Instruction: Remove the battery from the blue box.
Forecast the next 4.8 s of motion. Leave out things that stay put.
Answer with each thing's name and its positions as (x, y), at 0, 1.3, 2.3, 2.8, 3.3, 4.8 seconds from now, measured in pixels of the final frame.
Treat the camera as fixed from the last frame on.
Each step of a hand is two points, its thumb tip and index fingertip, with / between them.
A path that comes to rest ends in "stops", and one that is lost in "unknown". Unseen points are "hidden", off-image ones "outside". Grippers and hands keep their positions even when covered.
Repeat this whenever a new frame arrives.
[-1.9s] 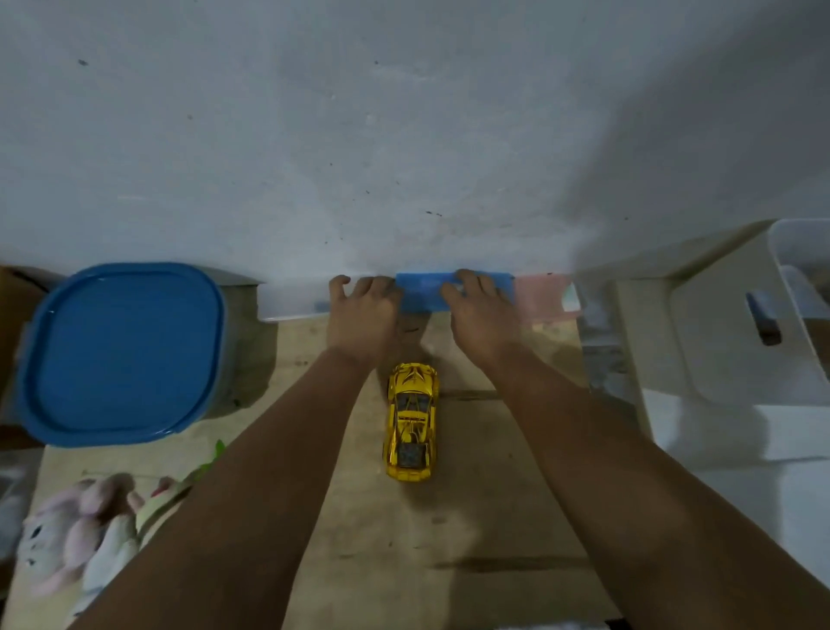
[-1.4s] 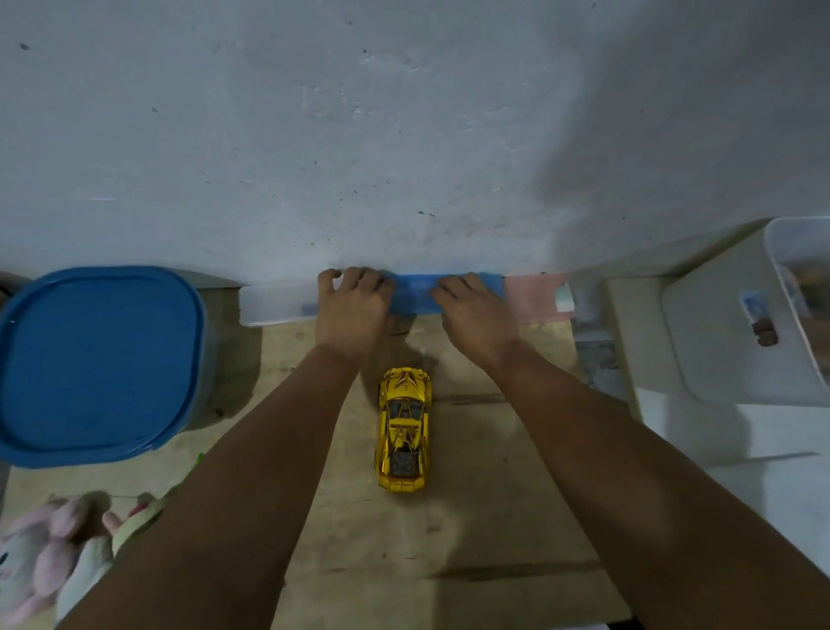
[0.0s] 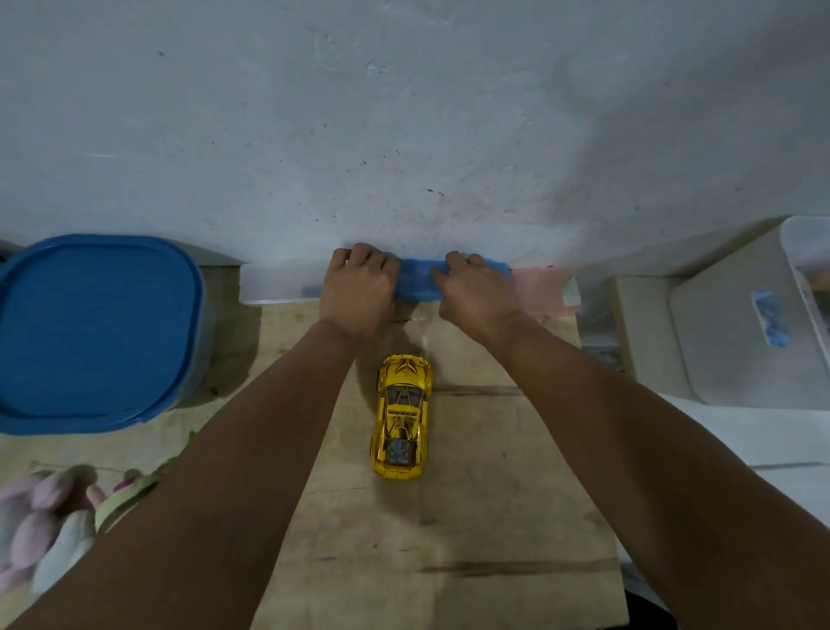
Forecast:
clear plastic case: (292, 282) (292, 282) (292, 282) (292, 282) (292, 282) (311, 282)
bunch of blue-white batteries: hidden hidden (388, 289) (389, 292) (440, 342) (376, 328)
left hand: (387, 302)/(380, 269) (378, 269)/(381, 254) (392, 308)/(386, 266) (394, 308)/(381, 263) (383, 305)/(381, 270) (297, 318)/(273, 263)
right hand: (452, 299)/(440, 270) (396, 304)/(408, 283) (396, 295)/(399, 286) (399, 298)/(399, 288) (447, 339)/(443, 328) (346, 305)/(327, 283)

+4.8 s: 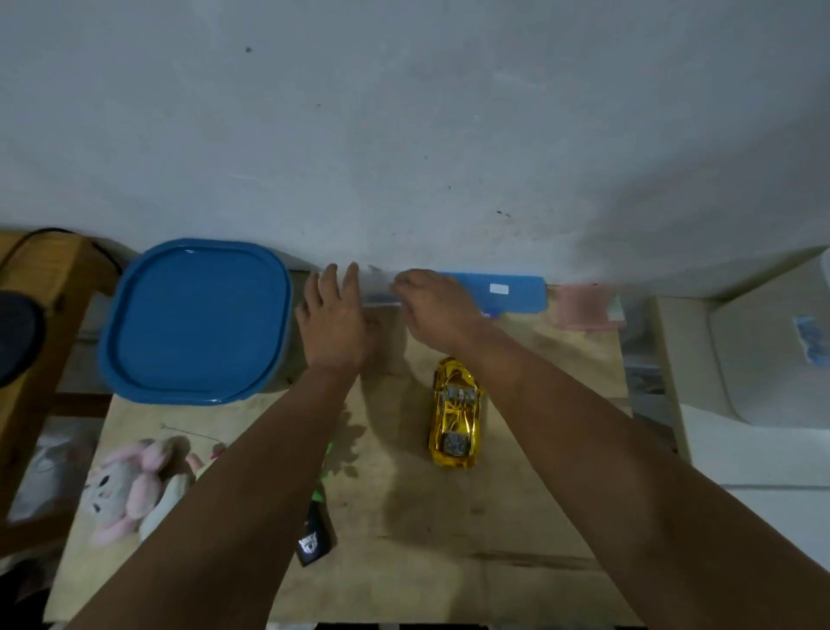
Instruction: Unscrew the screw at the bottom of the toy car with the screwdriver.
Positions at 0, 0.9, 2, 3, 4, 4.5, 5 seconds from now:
gold toy car: (455, 414) (455, 414) (455, 414) (455, 414) (455, 414) (468, 412) (446, 396)
clear plastic case: (376, 287) (354, 290) (360, 293) (366, 288) (385, 294) (370, 289) (370, 289)
black-handled screwdriver: hidden hidden (364, 289) (370, 300) (426, 297) (527, 381) (530, 397)
left hand: (366, 318)/(348, 268) (361, 305)/(320, 276) (349, 305)/(297, 265) (345, 313)/(313, 268) (375, 313)/(338, 269) (506, 410)/(453, 357) (474, 401)/(429, 342)
right hand: (411, 309)/(395, 288) (386, 309)/(372, 286) (384, 285)/(375, 270) (392, 305)/(384, 298) (428, 303)/(439, 299) (520, 387)/(528, 389) (517, 412)/(529, 402)

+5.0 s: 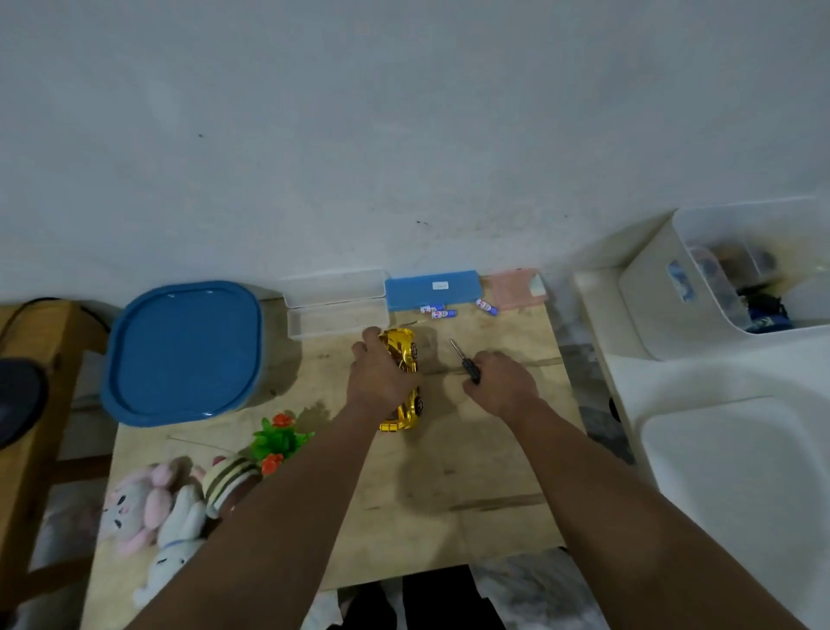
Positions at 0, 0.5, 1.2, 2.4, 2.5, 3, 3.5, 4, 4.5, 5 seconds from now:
gold toy car: (403, 378) (350, 415) (248, 455) (419, 359) (432, 356) (392, 383) (357, 372) (263, 383) (238, 426) (233, 450)
black-handled screwdriver: (468, 365) hidden hidden (477, 391) (477, 391) (468, 366) (449, 339) (353, 370) (310, 420) (321, 431)
black battery cover: hidden hidden hidden hidden hidden (393, 380) (358, 369) (275, 367) (256, 401) (259, 423)
left hand: (425, 376)/(383, 336) (347, 385)/(363, 378) (247, 379)/(300, 376) (407, 327)/(426, 316) (418, 329)/(432, 308) (377, 365)/(379, 360) (341, 356)/(352, 353) (252, 346)/(297, 348) (218, 391)/(269, 387) (227, 408)/(251, 383)
right hand: (466, 382)/(476, 373) (442, 374)/(447, 365) (256, 429)/(263, 387) (439, 329)/(424, 323) (445, 329)/(431, 322) (467, 384)/(475, 368) (440, 347)/(436, 352) (351, 363)/(339, 356) (315, 405)/(306, 388) (321, 416)/(315, 407)

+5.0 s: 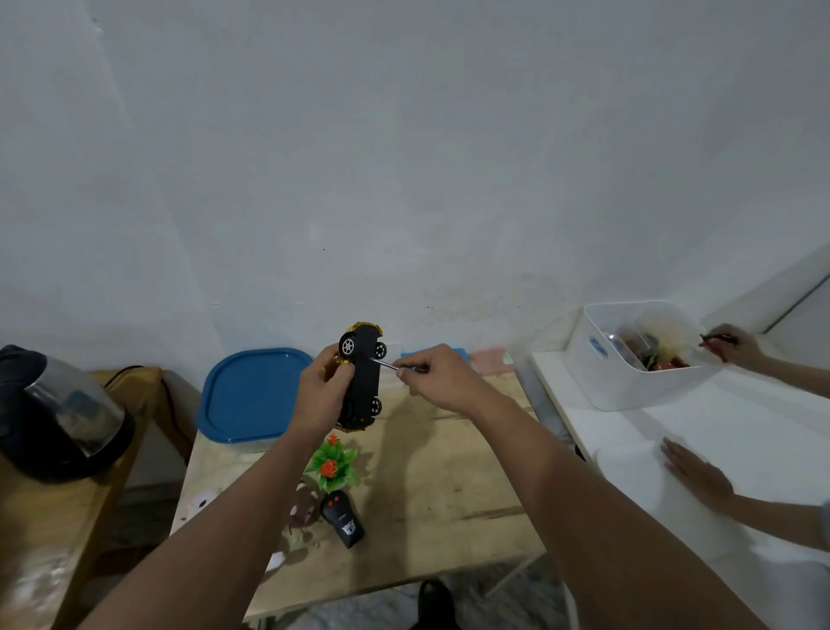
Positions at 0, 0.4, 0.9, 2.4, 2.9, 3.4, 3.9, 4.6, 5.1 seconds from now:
black-handled screwdriver: (407, 366) (407, 363) (393, 356) (390, 353) (382, 355) (383, 359) (388, 357) stops
left hand: (349, 367)/(363, 353) (350, 368)/(365, 353) (343, 358)/(359, 349) (340, 362)/(358, 360) (336, 362)/(352, 363) (345, 367)/(357, 377) (349, 371)/(361, 381) (350, 373)/(365, 384) (355, 372)/(374, 376)
right hand: (401, 369)/(394, 371) (404, 352)/(410, 378) (396, 358)/(410, 374) (384, 358)/(408, 365) (383, 346)/(413, 355) (389, 355)/(420, 364) (388, 362)/(420, 365) (388, 355)/(426, 348) (399, 349)/(434, 346)

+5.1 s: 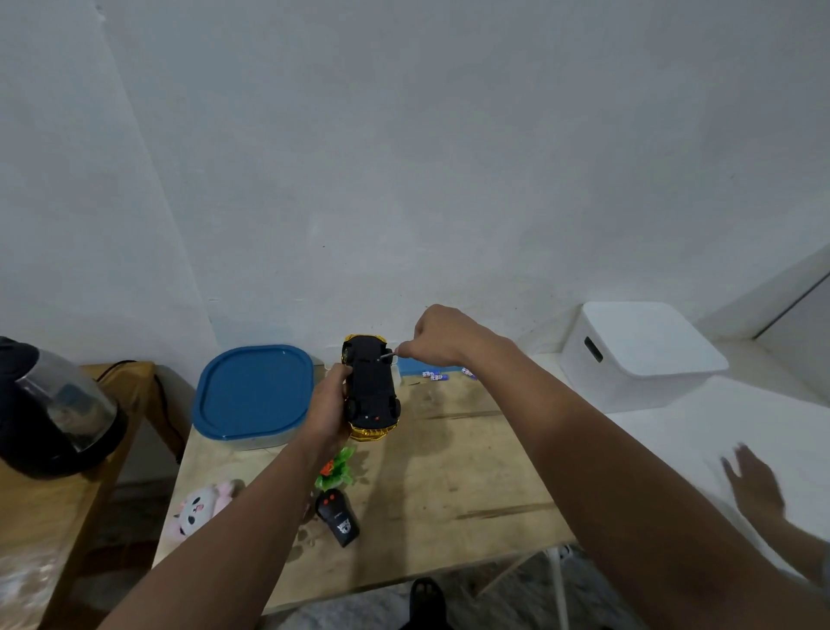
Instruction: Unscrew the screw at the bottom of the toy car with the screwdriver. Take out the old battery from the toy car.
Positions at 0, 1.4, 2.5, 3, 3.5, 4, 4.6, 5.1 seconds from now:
gold toy car: (371, 387) (403, 373) (406, 411) (389, 412) (388, 413) (387, 403) (385, 386) (375, 385)
black-handled screwdriver: (392, 355) (456, 413) stops
black battery cover: (371, 382) (403, 373) (409, 404) (447, 420) (436, 448) stops
blue-white battery: hidden hidden hidden (389, 403) (387, 404) (386, 393) (386, 376) (380, 373)
white battery: hidden hidden hidden (389, 411) (388, 412) (387, 401) (387, 384) (379, 383)
left hand: (355, 370)/(375, 375) (391, 362)/(405, 368) (396, 393)/(411, 401) (381, 398)/(395, 406) (379, 404)/(395, 407) (379, 393)/(398, 396) (378, 372)/(389, 364) (365, 366)/(378, 360)
right hand: (401, 348)/(436, 346) (456, 389)/(456, 385) (419, 391)/(417, 390) (464, 412)/(460, 414) (444, 437)/(442, 439) (435, 392)/(431, 393) (394, 372)/(396, 378) (379, 360)/(390, 368)

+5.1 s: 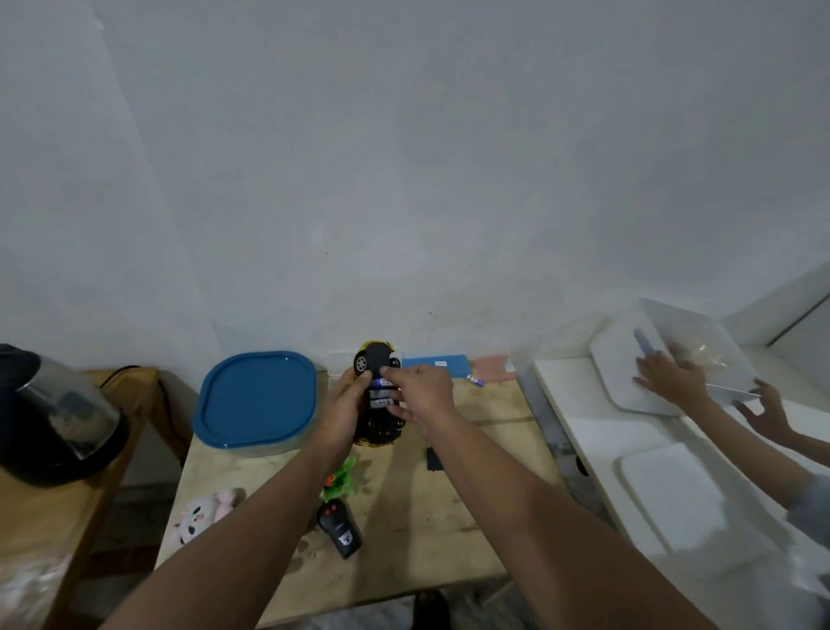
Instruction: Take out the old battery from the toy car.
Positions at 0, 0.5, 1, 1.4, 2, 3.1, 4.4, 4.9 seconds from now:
gold toy car: (377, 395) (365, 400) (370, 404) (367, 416) (360, 421) (377, 433) (371, 421) (369, 412)
blue-white battery: (383, 383) (426, 387) hidden hidden hidden hidden hidden hidden
white battery: (381, 394) (366, 395) (374, 398) (370, 404) (372, 410) (390, 403) hidden hidden
left hand: (367, 376)/(381, 369) (349, 378)/(377, 383) (358, 380)/(384, 388) (369, 385)/(392, 400) (362, 390)/(384, 406) (378, 403)/(395, 418) (364, 393)/(386, 405) (368, 387)/(373, 384)
right hand: (381, 370)/(392, 378) (423, 389)/(417, 370) (386, 375)/(385, 396) (375, 401)/(367, 395) (387, 410)/(362, 391) (390, 406)/(390, 392) (384, 406)/(379, 422) (380, 416)/(384, 420)

